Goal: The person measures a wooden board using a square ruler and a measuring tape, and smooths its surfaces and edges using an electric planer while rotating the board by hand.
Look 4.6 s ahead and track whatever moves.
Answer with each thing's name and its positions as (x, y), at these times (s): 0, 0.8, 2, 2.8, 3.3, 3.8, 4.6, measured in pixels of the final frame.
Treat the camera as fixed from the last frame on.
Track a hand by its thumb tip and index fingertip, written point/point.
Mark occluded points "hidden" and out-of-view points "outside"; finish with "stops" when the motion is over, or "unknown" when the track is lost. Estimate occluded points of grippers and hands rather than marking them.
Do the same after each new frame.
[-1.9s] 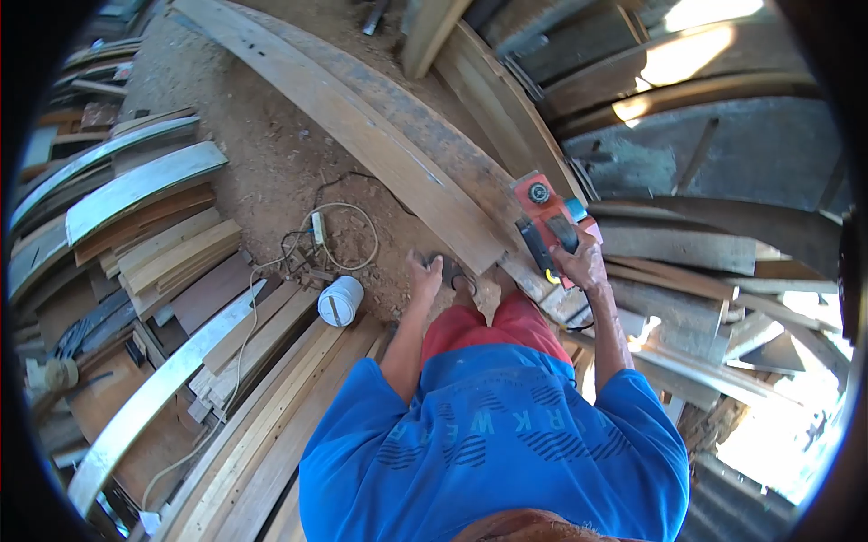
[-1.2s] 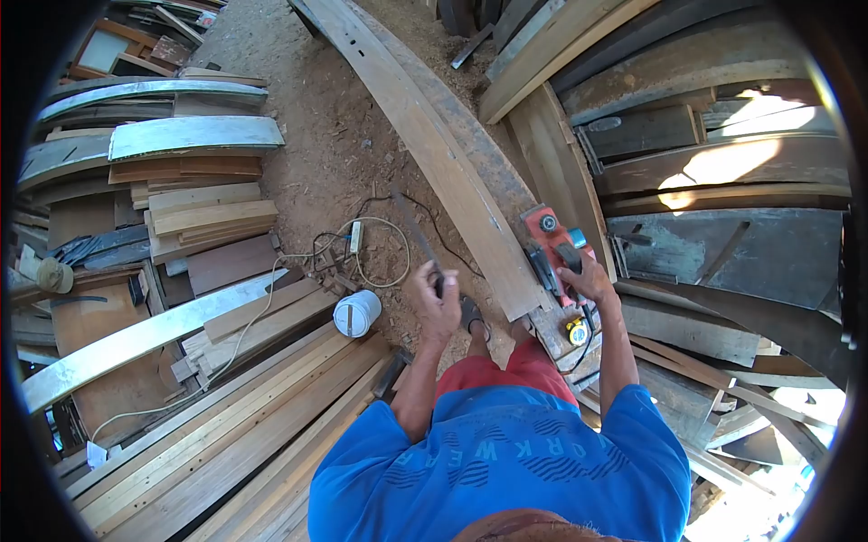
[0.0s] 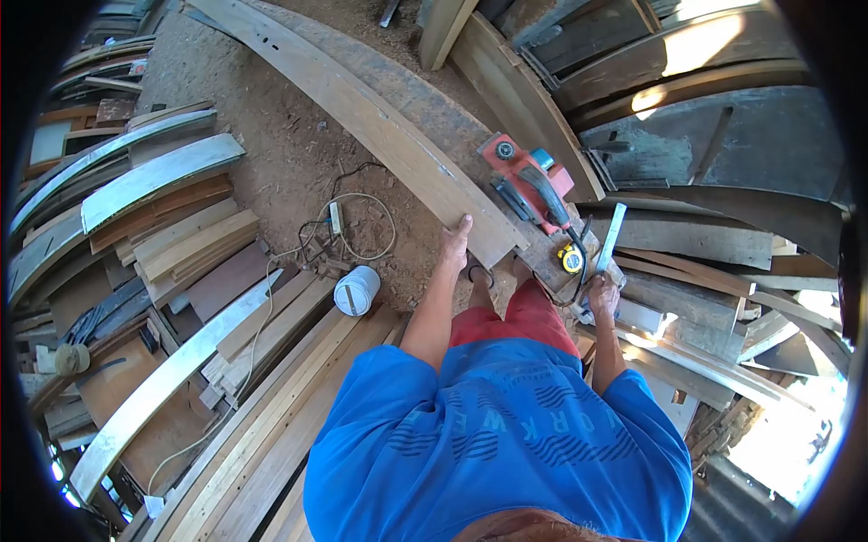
long wooden board: (369, 119) (370, 138) (337, 92) (345, 95) (383, 99) (392, 106) (373, 76)
red electric planer: (529, 183) (529, 183) (529, 183) (529, 183) (523, 181) (537, 191) (540, 198)
metal square ruler: (610, 241) (585, 228) hidden hidden hidden hidden hidden
left hand: (471, 216)/(462, 215) (459, 239)/(433, 234) (491, 253)/(474, 234) (464, 209)/(479, 199) (488, 175)/(460, 167) (499, 207)/(474, 191) (417, 323)/(416, 320)
right hand: (600, 276)/(602, 273) (584, 234)/(594, 224) (440, 246)/(455, 213) (441, 209)/(456, 193) (524, 164)/(535, 144) (548, 219)/(556, 200) (462, 195)/(479, 170)

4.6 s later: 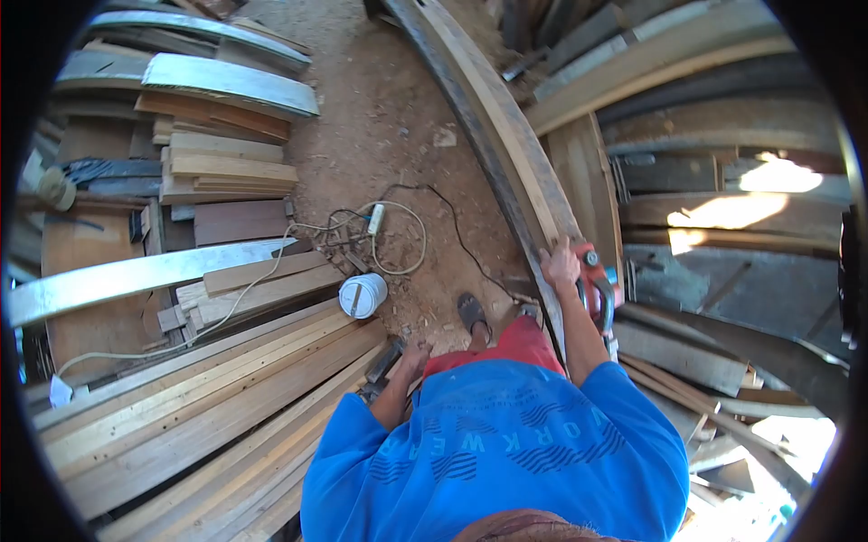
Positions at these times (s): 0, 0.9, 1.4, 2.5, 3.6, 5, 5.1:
long wooden board: (502, 119) (484, 96) (482, 93) (482, 101) (493, 109) (481, 107) (476, 102)
left hand: (432, 346)/(429, 344) (449, 357)/(450, 358) (442, 354)/(444, 352) (393, 314)/(393, 321) (377, 285)/(378, 286) (408, 330)/(408, 331) (416, 339)/(416, 340)
right hand: (542, 252)/(562, 239) (544, 255)/(563, 244) (544, 255)/(562, 244) (543, 252)/(567, 242) (542, 253)/(564, 243) (543, 245)/(565, 229) (537, 229)/(559, 216)

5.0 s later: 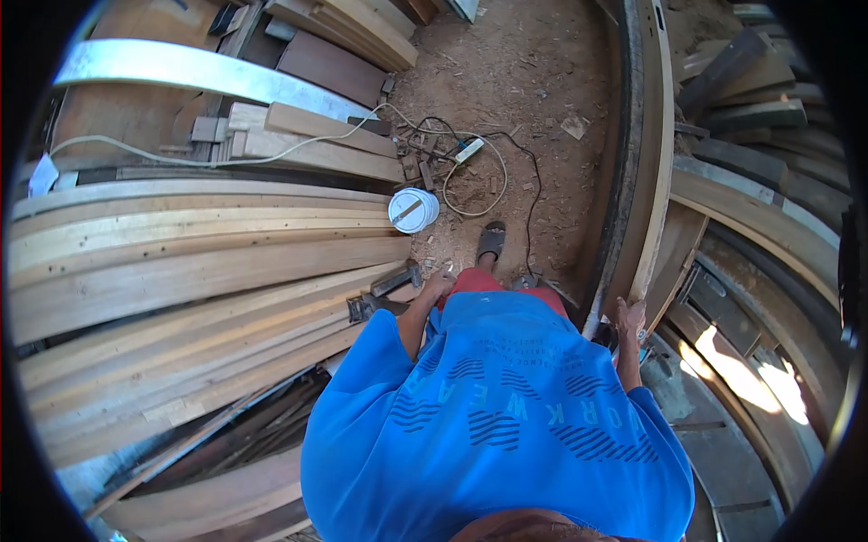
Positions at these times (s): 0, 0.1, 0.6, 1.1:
long wooden board: (658, 156) (659, 150) (657, 115) (651, 72)
left hand: (456, 281)/(452, 280) (456, 293)/(453, 292) (440, 279)/(441, 283) (406, 218)/(405, 222)
right hand: (621, 299)/(643, 299) (627, 285)/(646, 287) (640, 240)/(658, 243) (656, 192)/(669, 205)

